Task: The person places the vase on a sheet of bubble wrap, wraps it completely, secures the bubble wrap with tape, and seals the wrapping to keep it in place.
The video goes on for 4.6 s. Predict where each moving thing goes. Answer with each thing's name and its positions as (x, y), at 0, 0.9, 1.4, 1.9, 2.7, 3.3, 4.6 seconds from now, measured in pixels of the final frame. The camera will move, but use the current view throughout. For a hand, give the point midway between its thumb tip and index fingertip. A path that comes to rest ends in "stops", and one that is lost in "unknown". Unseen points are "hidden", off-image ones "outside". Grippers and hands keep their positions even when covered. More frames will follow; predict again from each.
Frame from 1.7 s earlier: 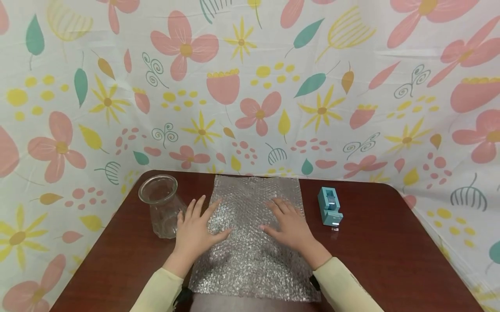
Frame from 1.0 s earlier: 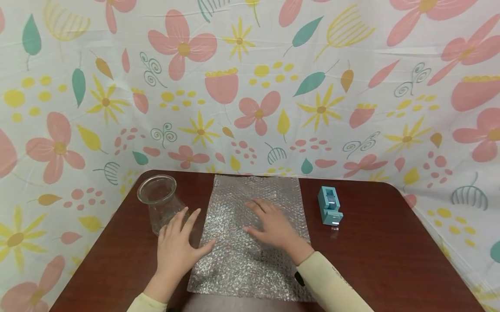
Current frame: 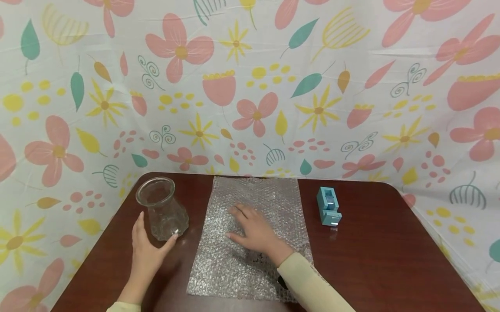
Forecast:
clear glass vase: (163, 209) (163, 209) (163, 209) (163, 210) (167, 207) (181, 206) (220, 218)
left hand: (167, 224) (165, 215) (170, 212) (171, 215) (173, 212) (184, 211) (213, 222)
right hand: (235, 221) (229, 221) (229, 220) (233, 216) (253, 210) (261, 207) (248, 214)

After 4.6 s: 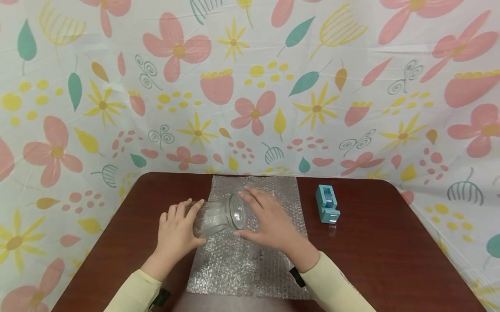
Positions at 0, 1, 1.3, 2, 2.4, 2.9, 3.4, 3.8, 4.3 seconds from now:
clear glass vase: (219, 217) (231, 227) (234, 228) (238, 228) (240, 227) (243, 241) (246, 256) (246, 259) (247, 261)
left hand: (212, 220) (233, 229) (237, 228) (242, 226) (244, 226) (248, 242) (251, 257) (252, 261) (254, 267)
right hand: (246, 213) (240, 226) (241, 228) (250, 227) (255, 226) (259, 240) (261, 255) (262, 259) (263, 259)

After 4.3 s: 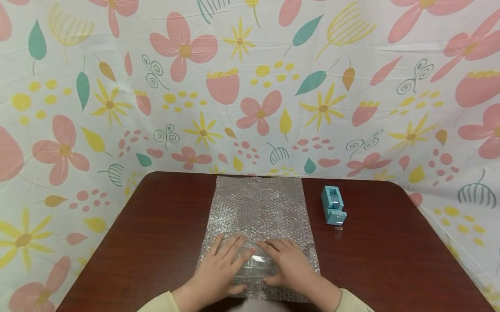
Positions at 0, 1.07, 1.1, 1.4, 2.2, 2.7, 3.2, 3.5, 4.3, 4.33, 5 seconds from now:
clear glass vase: (252, 263) (250, 257) (250, 257) (251, 256) (252, 255) (253, 253) (252, 256) (251, 255) (252, 245) stops
left hand: (259, 269) (260, 285) (260, 285) (261, 284) (258, 264) (256, 261) (257, 264) (256, 263) (256, 246) stops
right hand: (268, 261) (269, 259) (268, 259) (269, 257) (268, 254) (267, 251) (264, 251) (264, 247) (260, 290) (260, 287) (264, 251)

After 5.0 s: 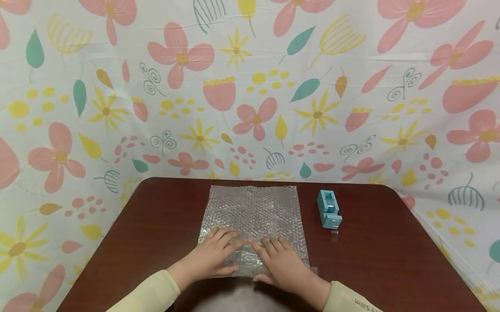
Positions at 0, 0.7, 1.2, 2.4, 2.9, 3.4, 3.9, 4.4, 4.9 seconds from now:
left hand: (251, 254) (251, 263) (251, 267) (258, 252) (258, 245) (259, 241) (255, 241) (245, 247) (244, 248)
right hand: (260, 258) (259, 250) (259, 245) (262, 236) (269, 224) (272, 256) (272, 247) stops

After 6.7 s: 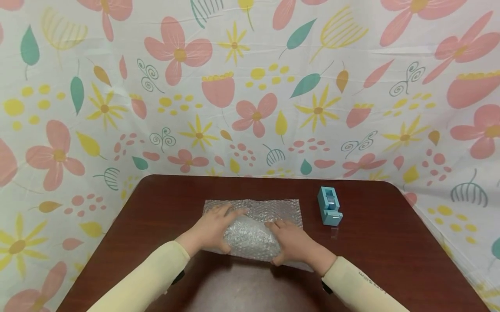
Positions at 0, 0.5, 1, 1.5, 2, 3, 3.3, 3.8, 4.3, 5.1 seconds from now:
bubble wrap sheet: (252, 233) (252, 234) (253, 242) (253, 246) (252, 245) (256, 240) (256, 239) (256, 236) (256, 234) (255, 230)
left hand: (247, 231) (244, 240) (243, 243) (249, 240) (246, 227) (264, 239) (251, 245) (250, 238) (252, 237) (254, 230)
right hand: (276, 242) (277, 241) (274, 246) (276, 251) (275, 251) (277, 238) (278, 237) (277, 236) (281, 230) (273, 235)

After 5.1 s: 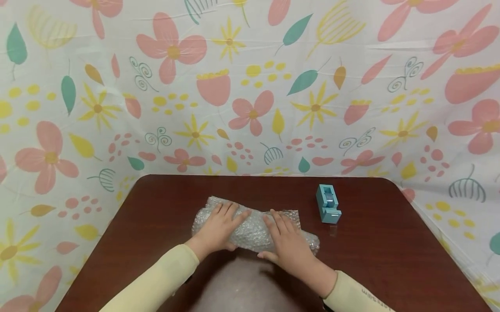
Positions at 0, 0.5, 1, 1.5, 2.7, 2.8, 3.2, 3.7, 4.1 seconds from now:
bubble wrap sheet: (253, 230) (253, 229) (255, 225) (255, 222) stops
left hand: (252, 230) (253, 227) (254, 220) (254, 218) (254, 221) stops
right hand: (271, 234) (267, 240) (271, 231) (272, 227) (273, 221) stops

